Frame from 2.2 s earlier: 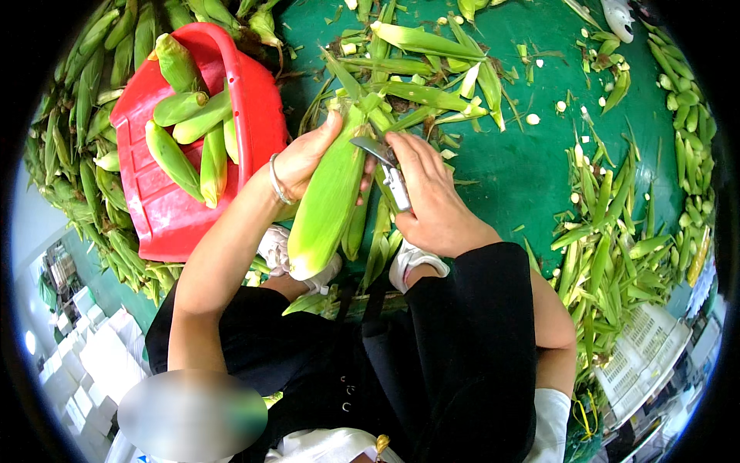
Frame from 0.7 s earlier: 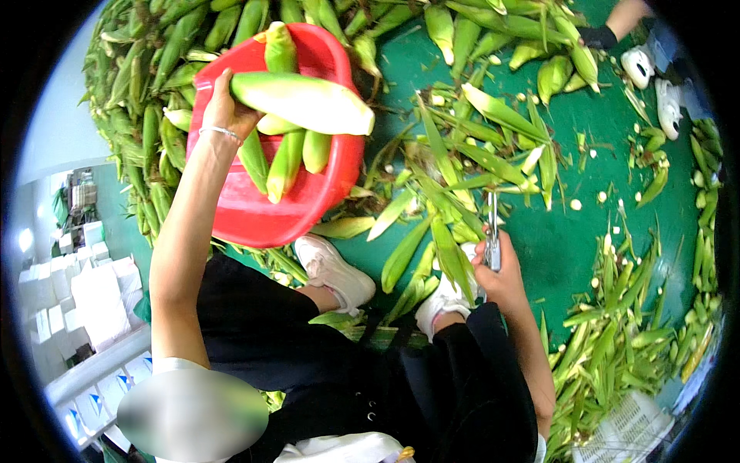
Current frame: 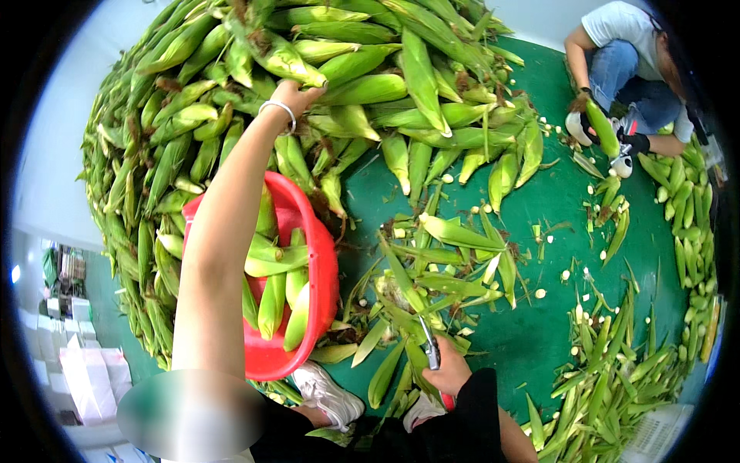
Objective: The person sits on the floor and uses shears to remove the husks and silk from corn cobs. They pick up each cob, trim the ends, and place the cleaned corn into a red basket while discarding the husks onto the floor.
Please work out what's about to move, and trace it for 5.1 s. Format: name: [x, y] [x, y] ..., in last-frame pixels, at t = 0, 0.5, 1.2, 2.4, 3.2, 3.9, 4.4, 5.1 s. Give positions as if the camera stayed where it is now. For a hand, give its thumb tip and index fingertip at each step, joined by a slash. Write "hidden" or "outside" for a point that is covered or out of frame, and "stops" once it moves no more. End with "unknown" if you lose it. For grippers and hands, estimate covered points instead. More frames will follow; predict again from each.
metal shears with red grip: [431, 347] [464, 314] [448, 359] [452, 347] [445, 353] [446, 335] [467, 352] [455, 342]
green corn cob: [283, 60] [370, 226] [342, 299] [378, 333] [246, 259] stops
long green corn cob: hidden hidden [388, 264] [388, 264] [368, 269] [390, 271] [372, 298] [411, 319]
left hand: [322, 90]/[309, 97] [319, 248]/[317, 264] [301, 335]/[287, 332] [421, 331]/[425, 321] [378, 244]/[364, 229] [378, 265]/[371, 260] [341, 288]/[356, 281] [416, 339]/[404, 316]
right hand: [424, 368]/[433, 339] [455, 334]/[450, 304] [441, 361]/[435, 337] [454, 359]/[452, 336] [434, 367]/[438, 345] [431, 344]/[439, 327] [463, 342]/[461, 330] [449, 365]/[454, 339]

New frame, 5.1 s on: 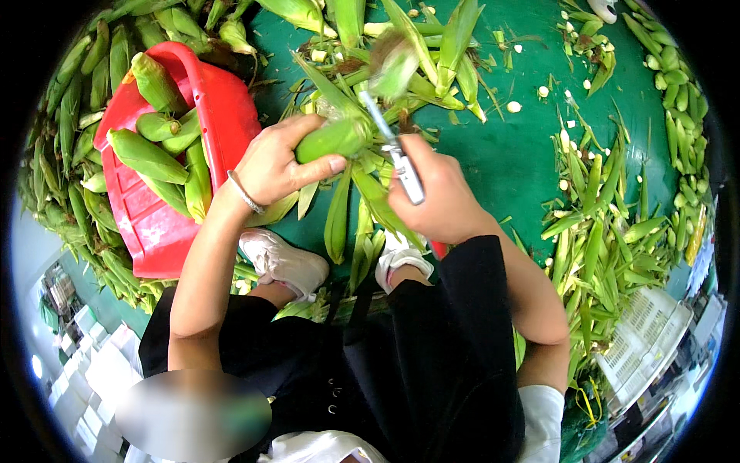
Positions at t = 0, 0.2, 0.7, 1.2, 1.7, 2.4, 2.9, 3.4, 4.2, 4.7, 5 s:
metal shears with red grip: [398, 156] [418, 171] [401, 181] [439, 121] [443, 124] [437, 143] [411, 146] [467, 129] [415, 157] [422, 116] [435, 137]
long green corn cob: [332, 139] [310, 164] [357, 180] [368, 175] [372, 185] [359, 203] [375, 229] [286, 209] [155, 182] stops
plump green corn cob: [349, 19] [349, 19] [349, 19] [349, 19] [349, 19] [349, 19] [349, 19] [349, 19] outside [337, 99] [316, 167]
left hand: [338, 160]/[321, 137] [314, 136]/[334, 131] [362, 156]/[356, 114] [349, 123]/[358, 126] [336, 120]/[352, 130] [334, 100]/[372, 132] [419, 173]/[379, 194] [292, 216]/[271, 169] [365, 19]/[330, 16] [294, 143]/[301, 103] [270, 202]/[296, 143]
right hand: [395, 191]/[394, 152] [398, 198]/[401, 154] [364, 198]/[369, 147] [414, 131]/[413, 100] [438, 136]/[424, 106] [418, 161]/[413, 122] [394, 187]/[396, 143] [443, 142]/[462, 103] [404, 171]/[412, 146] [417, 138]/[415, 98] [420, 155]/[410, 135]

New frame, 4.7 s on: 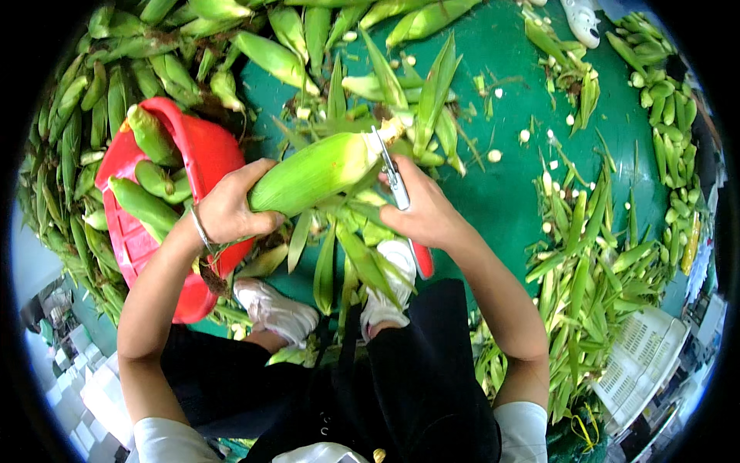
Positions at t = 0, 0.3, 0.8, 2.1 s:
metal shears with red grip: [395, 183] [405, 208] [365, 250] [342, 237]
plump green corn cob: [312, 174] [294, 246] [301, 223] [301, 238]
left hand: [275, 218]/[280, 176] [256, 274]/[276, 220] [285, 164]/[308, 170] [279, 233]/[274, 219]
right hand: [391, 206]/[389, 164] [389, 229]/[383, 205] [349, 276]/[351, 234] [314, 269]/[336, 208]

